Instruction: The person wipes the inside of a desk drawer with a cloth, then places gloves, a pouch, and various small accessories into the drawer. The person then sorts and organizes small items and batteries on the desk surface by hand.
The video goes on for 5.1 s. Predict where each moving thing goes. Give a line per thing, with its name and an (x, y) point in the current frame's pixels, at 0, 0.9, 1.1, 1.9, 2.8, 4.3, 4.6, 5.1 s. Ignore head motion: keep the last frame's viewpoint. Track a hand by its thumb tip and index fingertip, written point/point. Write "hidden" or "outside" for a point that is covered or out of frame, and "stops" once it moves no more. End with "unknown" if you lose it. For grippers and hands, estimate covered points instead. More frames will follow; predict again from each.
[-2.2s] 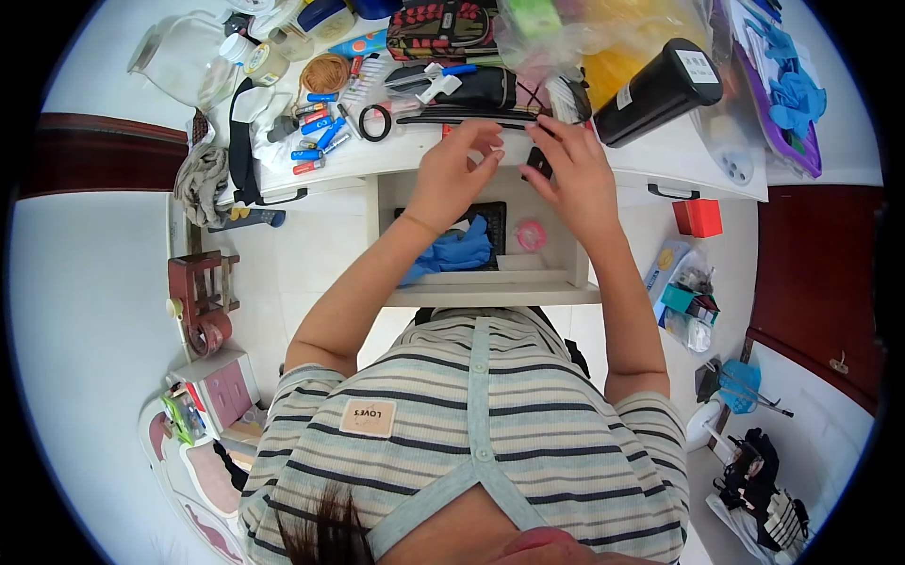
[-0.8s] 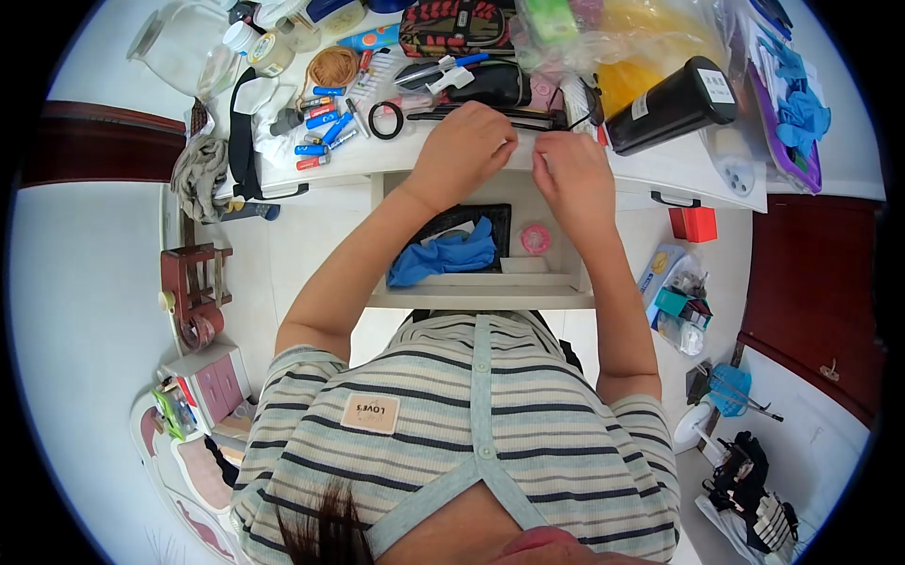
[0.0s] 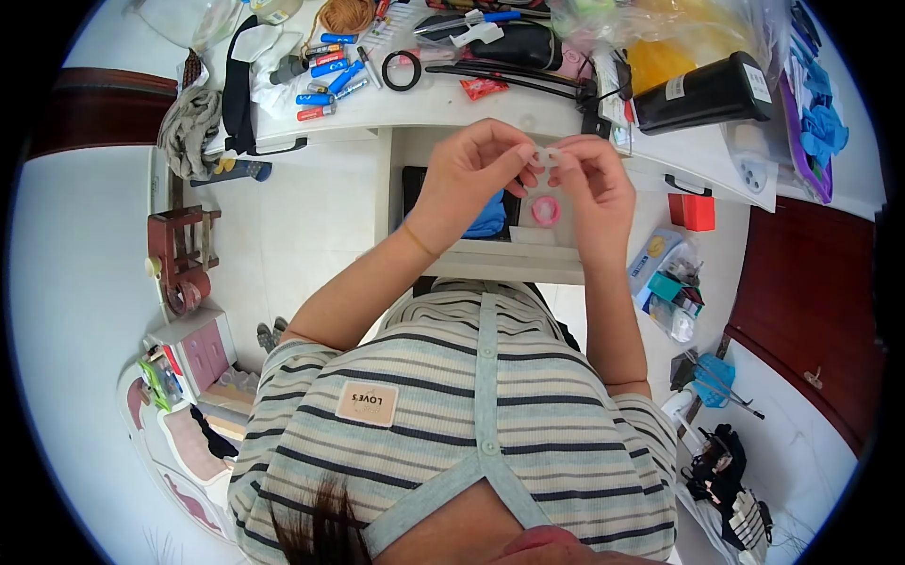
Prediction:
small translucent ring: (539, 157) (457, 178) (463, 177) hidden hidden hidden hidden hidden
small translucent ring: (553, 157) hidden hidden hidden hidden hidden hidden (534, 179)
left hand: (524, 143)/(529, 144) (448, 161)/(467, 161) (456, 160)/(474, 161) (424, 184)/(437, 176) (420, 171)/(430, 174) (490, 196)/(507, 197) (490, 204)/(504, 201) (485, 204)/(501, 203)
right hand: (564, 153)/(561, 149) (524, 147)/(521, 122) (523, 130)/(524, 111) (486, 158)/(475, 148) (427, 90)/(423, 79) (533, 201)/(532, 179) (565, 206)/(557, 185) (662, 159)/(694, 155)

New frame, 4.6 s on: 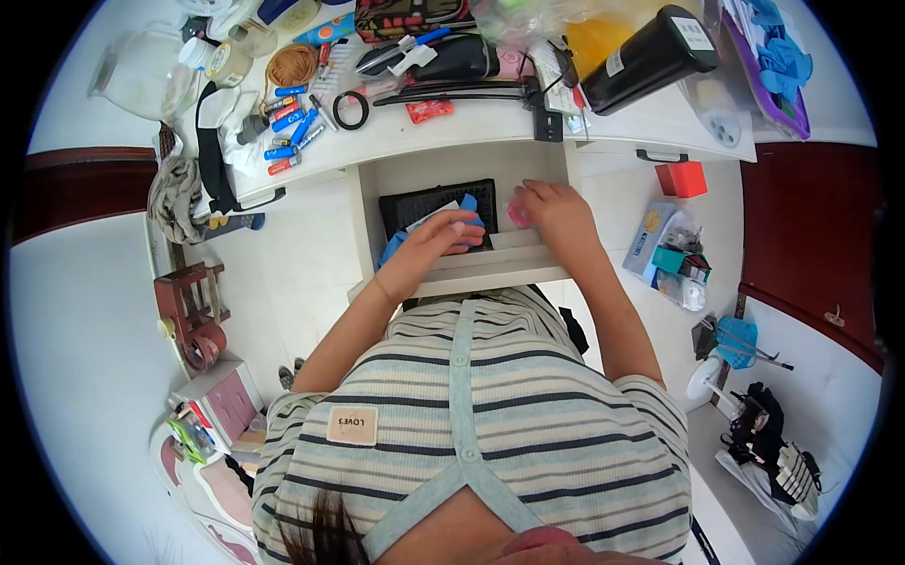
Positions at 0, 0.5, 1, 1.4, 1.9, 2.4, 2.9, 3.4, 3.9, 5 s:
tall black bottle with white labels: (649, 59) (649, 59) (655, 69) (688, 72) stops
card in clear plastic holder: hidden hidden hidden hidden hidden (559, 90) (578, 108) (579, 125) (563, 167) (518, 196)
left hand: (460, 219)/(475, 212) (455, 220)/(472, 215) (455, 219)/(468, 213) (455, 216)/(468, 210) (451, 222)/(463, 211) (448, 220)/(460, 210) (447, 219)/(458, 209) (457, 203)/(473, 196) (543, 163)/(558, 149) (505, 225)/(514, 224)
right hand: (536, 205)/(524, 186) (620, 137)/(651, 125) (610, 87)/(654, 70) (646, 81)/(683, 74) (660, 130)/(688, 120) (555, 111)/(570, 84) (593, 93)/(596, 84) (593, 130)/(597, 122) (563, 219)/(560, 209) (540, 161)/(539, 150)

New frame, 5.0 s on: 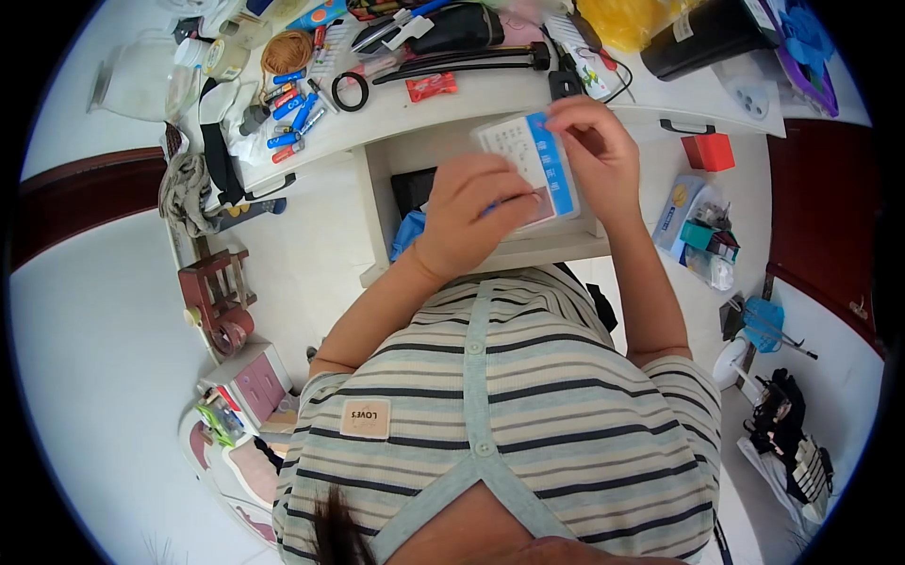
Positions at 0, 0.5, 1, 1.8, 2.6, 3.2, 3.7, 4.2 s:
card in clear plastic holder: (529, 171) (468, 175) (477, 188) (478, 190) (486, 185) (528, 185) (540, 162) (540, 162)
white comb: (563, 32) (563, 32) (586, 44) (620, 64) (525, 139) stops
small white tube: (587, 71) (587, 71) (587, 71) (587, 71) (587, 71) (576, 54) (586, 48) (539, 146)
left hand: (517, 203)/(525, 202) (459, 160)/(454, 149) (469, 172)/(472, 161) (468, 176)/(473, 163) (481, 181)/(474, 158) (519, 185)/(517, 154) (512, 190)/(512, 147) (534, 145)/(553, 132)
right hand: (552, 132)/(549, 120) (577, 120)/(574, 108) (574, 34)/(572, 17) (649, 68)/(632, 63) (546, 144)/(539, 120) (596, 74)/(606, 50) (591, 62)/(595, 38) (561, 188)/(572, 177)

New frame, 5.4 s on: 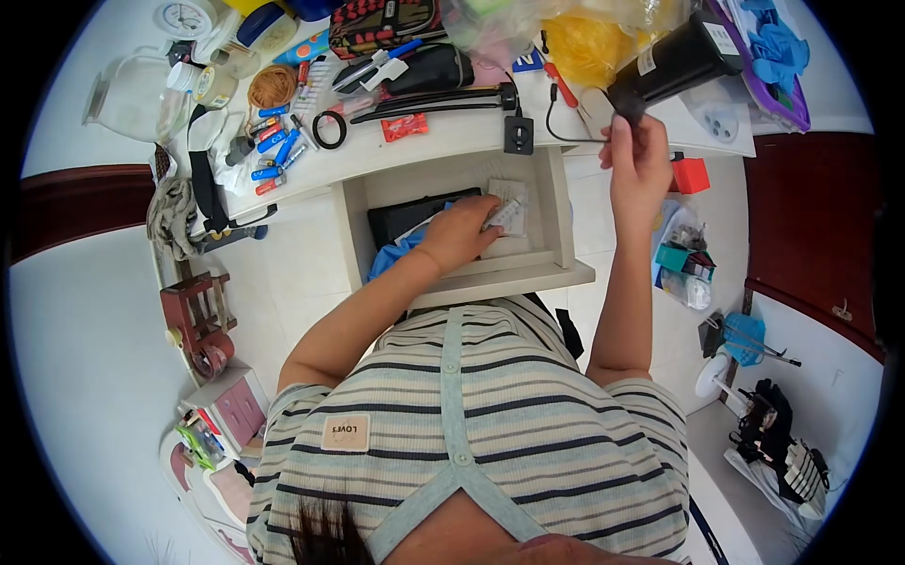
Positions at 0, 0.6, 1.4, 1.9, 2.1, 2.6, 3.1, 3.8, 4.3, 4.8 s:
small oval device with black cord: (600, 112) (507, 214) (512, 228) (515, 237) stops
red-handled screwdriver: (566, 92) (566, 92) (562, 80) (559, 192) (513, 202) (504, 197) (515, 213) stops
ball of brown twine: (271, 86) (271, 86) (271, 86) (271, 86) (271, 86) (271, 86) (280, 127) (312, 237) (369, 232) (460, 213)
blue rubber gloves: (397, 253) (397, 253) (397, 253) (397, 253) (397, 253) (372, 260) (364, 276) stops
left hand: (498, 224)/(497, 199) (494, 206)/(510, 199) (503, 237)/(505, 212) (486, 244)/(494, 207) (457, 253)/(462, 224) (438, 265)/(440, 242) (288, 96)/(270, 72) (289, 284)/(275, 190) (369, 265)/(336, 215) (421, 264)/(410, 213)
right hand: (609, 120)/(616, 118) (519, 219)/(525, 211) (569, 90)/(580, 88) (564, 212)/(567, 204) (524, 213)/(529, 208) (474, 211)/(470, 200) (448, 259)/(443, 250) (365, 270)/(355, 176) (380, 277)/(381, 270) (447, 239)/(435, 196)

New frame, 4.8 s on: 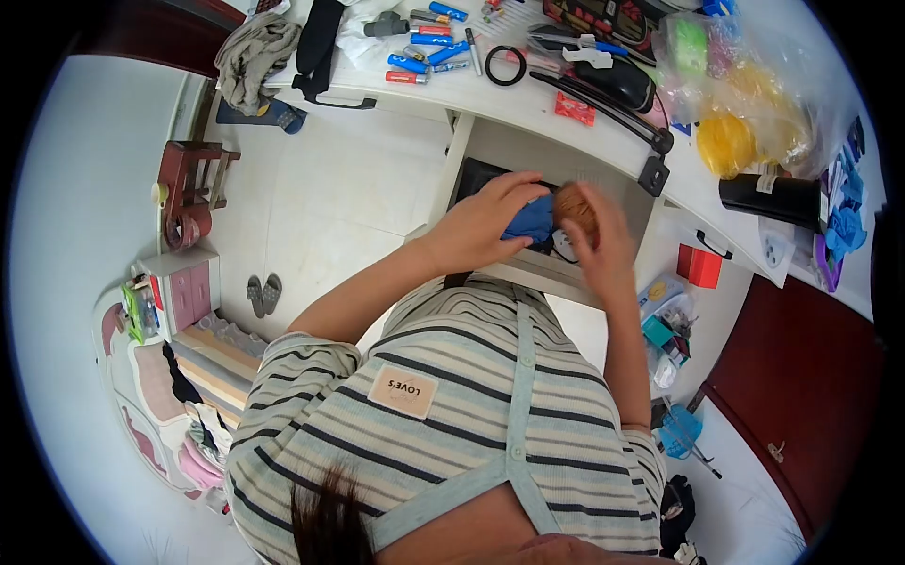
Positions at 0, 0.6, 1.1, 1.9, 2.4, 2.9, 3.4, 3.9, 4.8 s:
ball of brown twine: (574, 210) (616, 191) stops
black electric shaver: (621, 82) (621, 82) (621, 82) (612, 82) (651, 89) (700, 112) (681, 114) (677, 115) (678, 122)
black flexible twin-rod holder: (604, 105) (604, 105) (604, 105) (604, 105) (604, 105) (604, 105) (610, 111) (614, 110) (659, 118)
left hand: (523, 237)/(545, 187) (498, 232)/(510, 205) (489, 235)/(504, 211) (528, 203)/(539, 182) (525, 164)/(539, 139) (608, 117)/(634, 90) (588, 109)/(613, 89) (599, 104)/(613, 95) (625, 98)/(652, 92)
right hand: (559, 228)/(572, 185) (606, 209)/(610, 182) (548, 232)/(546, 222) (623, 97)/(630, 57) (658, 107)/(673, 68) (736, 116)/(696, 106) (685, 125)/(704, 101) (682, 135)/(701, 109) (587, 221)/(592, 194)

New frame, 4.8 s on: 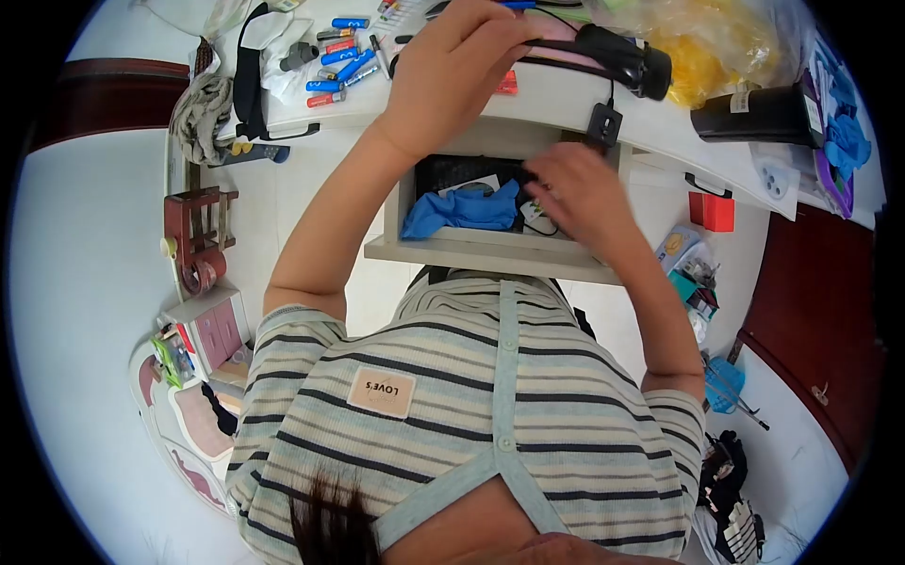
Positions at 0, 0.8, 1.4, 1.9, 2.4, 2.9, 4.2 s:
blue rubber gloves: (464, 209) (457, 143) (461, 166) (472, 168) (471, 173) (467, 179) (448, 198)
black electric shaver: (611, 49) (611, 49) (611, 49) (611, 49) (609, 58) (530, 162) (523, 202)
black flexible twin-rod holder: (568, 56) (504, 212) (510, 218) (506, 211) stops
flat black pouch: (472, 177) (479, 154) (464, 138) (482, 141) stops
white card with dark oval picture: (474, 186) (467, 159) (462, 141) (455, 153) stops
left hand: (512, 48)/(535, 29) (465, 208)/(487, 200) (474, 215)/(485, 211) (475, 197)/(488, 187) (477, 198)/(495, 173) (475, 201)/(490, 179) (448, 112)/(454, 97)
right hand: (537, 190)/(532, 160) (499, 134)/(497, 96) (502, 175)/(482, 131) (509, 191)/(495, 167) (612, 76)/(631, 34) (543, 195)/(548, 133) (532, 22)/outside

